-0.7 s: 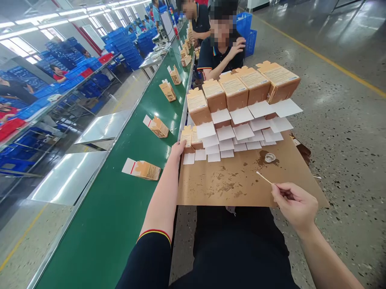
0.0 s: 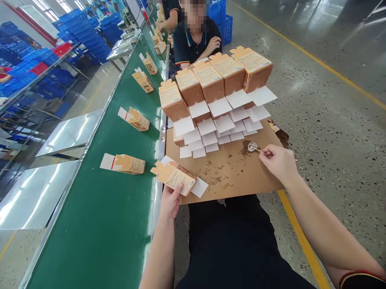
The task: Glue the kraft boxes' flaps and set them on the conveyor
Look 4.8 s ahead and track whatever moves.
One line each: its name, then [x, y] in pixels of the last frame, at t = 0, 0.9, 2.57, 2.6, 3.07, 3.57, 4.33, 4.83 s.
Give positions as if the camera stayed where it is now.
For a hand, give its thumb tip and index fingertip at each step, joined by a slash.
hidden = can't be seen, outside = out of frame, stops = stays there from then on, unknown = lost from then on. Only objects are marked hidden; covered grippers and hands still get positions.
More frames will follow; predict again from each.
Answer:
cotton glue swab: [258, 149] [211, 190] [228, 172] [228, 171] [261, 168] [259, 166] [262, 150] [262, 148]
kraft box with white flaps: [178, 177] [180, 172] [129, 176] [129, 174] [112, 164] stops
kraft box with white flaps: [173, 100] [173, 100] [173, 100] [173, 100] [173, 100] [167, 102] [175, 160] [178, 189]
left hand: [181, 183]/[175, 174] [191, 178]/[179, 171] [146, 174]/[129, 176] [147, 174]/[129, 176] [139, 136]/[144, 135] [160, 107]/[162, 114] unknown
right hand: [256, 151]/[264, 157] [216, 191]/[218, 199] [233, 175]/[235, 182] [234, 174]/[237, 181] [267, 175]/[267, 177] [265, 173]/[265, 178] [266, 154]/[268, 159] [262, 150]/[267, 156]

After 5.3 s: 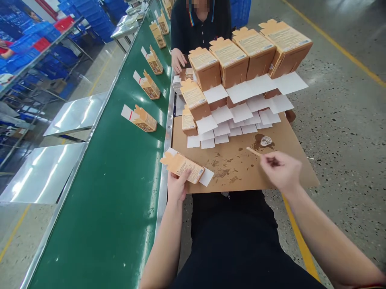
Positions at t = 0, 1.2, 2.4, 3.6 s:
cotton glue swab: [255, 153] [232, 176] [256, 162] [219, 171]
kraft box with white flaps: [184, 167] [209, 172] [136, 105] [136, 105]
kraft box with white flaps: [189, 121] [189, 121] [188, 123] [189, 162]
left hand: [189, 169]/[180, 161] [206, 175]/[187, 171] [185, 118]/[184, 122] [201, 170]/[186, 162]
right hand: [257, 159]/[256, 164] [239, 180]/[238, 187] [263, 167]/[262, 172] [226, 174]/[226, 181]

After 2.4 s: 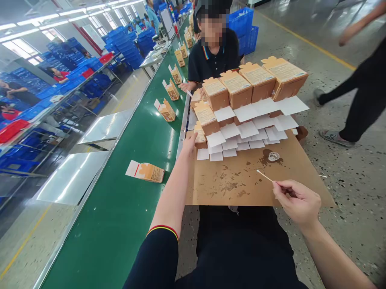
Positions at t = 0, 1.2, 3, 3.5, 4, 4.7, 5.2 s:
cotton glue swab: [265, 177] [227, 184] [269, 173] [272, 174] [227, 188] [226, 190] [241, 187]
kraft box with white flaps: [200, 136] [199, 172] [169, 117] stops
kraft box with white flaps: [206, 116] [206, 116] hidden [184, 135] [197, 166] [198, 168] [207, 178]
left hand: [197, 131]/[195, 135] [210, 182]/[196, 172] unknown
right hand: [273, 182]/[273, 187] [234, 187]/[234, 195] [277, 180]/[275, 186] [281, 182]/[279, 188] [233, 192]/[234, 200] [232, 193]/[233, 202] [248, 192]/[248, 200]

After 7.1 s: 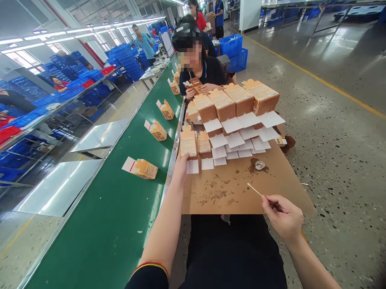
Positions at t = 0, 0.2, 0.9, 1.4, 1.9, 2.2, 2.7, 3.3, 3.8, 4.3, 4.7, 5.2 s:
cotton glue swab: [256, 190] [240, 195] [218, 194] [233, 196] [249, 189] [267, 170] [269, 169] [246, 185] [219, 201] [236, 197] [241, 192] [245, 187]
kraft box with white flaps: [188, 143] [180, 174] [187, 178] [199, 185] [138, 189] [161, 124] stops
kraft box with white flaps: [204, 143] [204, 143] [204, 143] [204, 143] [204, 143] [204, 143] [205, 144] [188, 175] [188, 178] [201, 188] [156, 189] [150, 147]
left hand: [189, 159]/[188, 153] [190, 182]/[186, 170] [201, 187]/[190, 178] [209, 195]/[195, 184] [157, 188]/[137, 187] [148, 197]/[126, 200] [202, 143]/[199, 146] [194, 183]/[189, 176] [197, 185]/[189, 179] [209, 198]/[193, 191] [175, 190]/[155, 191] [147, 194]/[131, 197]
right hand: [263, 197]/[262, 204] [247, 201]/[248, 209] [223, 197]/[225, 206] [239, 201]/[240, 210] [256, 194]/[256, 201] [270, 174]/[272, 180] [268, 170]/[273, 177] [252, 190]/[251, 195] [225, 204]/[226, 213] [242, 201]/[242, 209] [247, 197]/[247, 205] [250, 193]/[251, 200]

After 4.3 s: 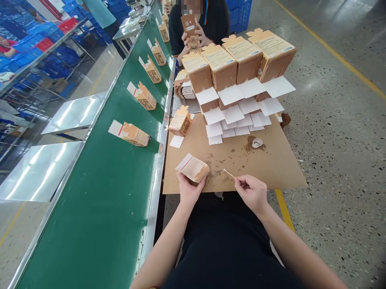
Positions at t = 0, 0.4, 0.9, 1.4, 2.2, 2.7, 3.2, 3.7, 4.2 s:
cotton glue swab: [230, 174] [235, 170] [240, 165] [249, 171] [211, 185] [228, 174] [241, 175] [249, 165] [254, 159]
kraft box with white flaps: [194, 169] [143, 171] [127, 122] stops
kraft box with white flaps: [180, 121] [180, 121] [180, 121] [183, 123] [187, 160] [196, 166] [176, 167] [120, 162] [120, 162]
left hand: [204, 177]/[187, 171] [169, 170]/[147, 172] [139, 175]/[121, 179] [181, 126]/[176, 125] [197, 167]/[182, 161] [206, 175]/[189, 166] [190, 170]/[177, 166] [135, 177]/[112, 183] [185, 119]/[184, 120]
right hand: [236, 178]/[236, 185] [241, 174]/[240, 181] [245, 170]/[245, 177] [256, 176]/[255, 183] [218, 187]/[219, 197] [233, 179]/[232, 187] [248, 181]/[248, 189] [256, 172]/[255, 178] [260, 167]/[260, 173]

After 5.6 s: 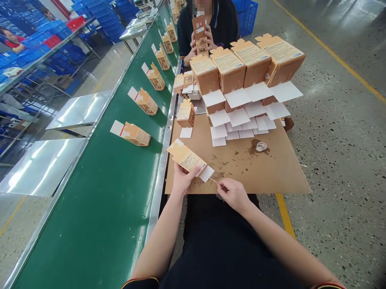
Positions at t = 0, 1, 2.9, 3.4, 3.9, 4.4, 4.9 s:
cotton glue swab: [215, 181] [237, 170] [274, 176] [273, 177] [225, 176] [213, 173] [230, 173]
kraft box with white flaps: [187, 157] [122, 169] [141, 128] stops
kraft box with white flaps: [186, 113] [186, 113] [189, 112] [195, 116] [183, 152] [189, 154] [196, 161]
left hand: [200, 167]/[187, 158] [144, 169]/[122, 168] [188, 113]/[181, 115] [192, 115]/[190, 119] [187, 159]/[181, 151] [197, 163]/[187, 156] [206, 172]/[193, 159]
right hand: [220, 184]/[221, 192] [244, 175]/[243, 182] [281, 186]/[280, 190] [280, 185]/[278, 190] [234, 180]/[233, 188] [218, 177]/[221, 184] [236, 178]/[236, 185]

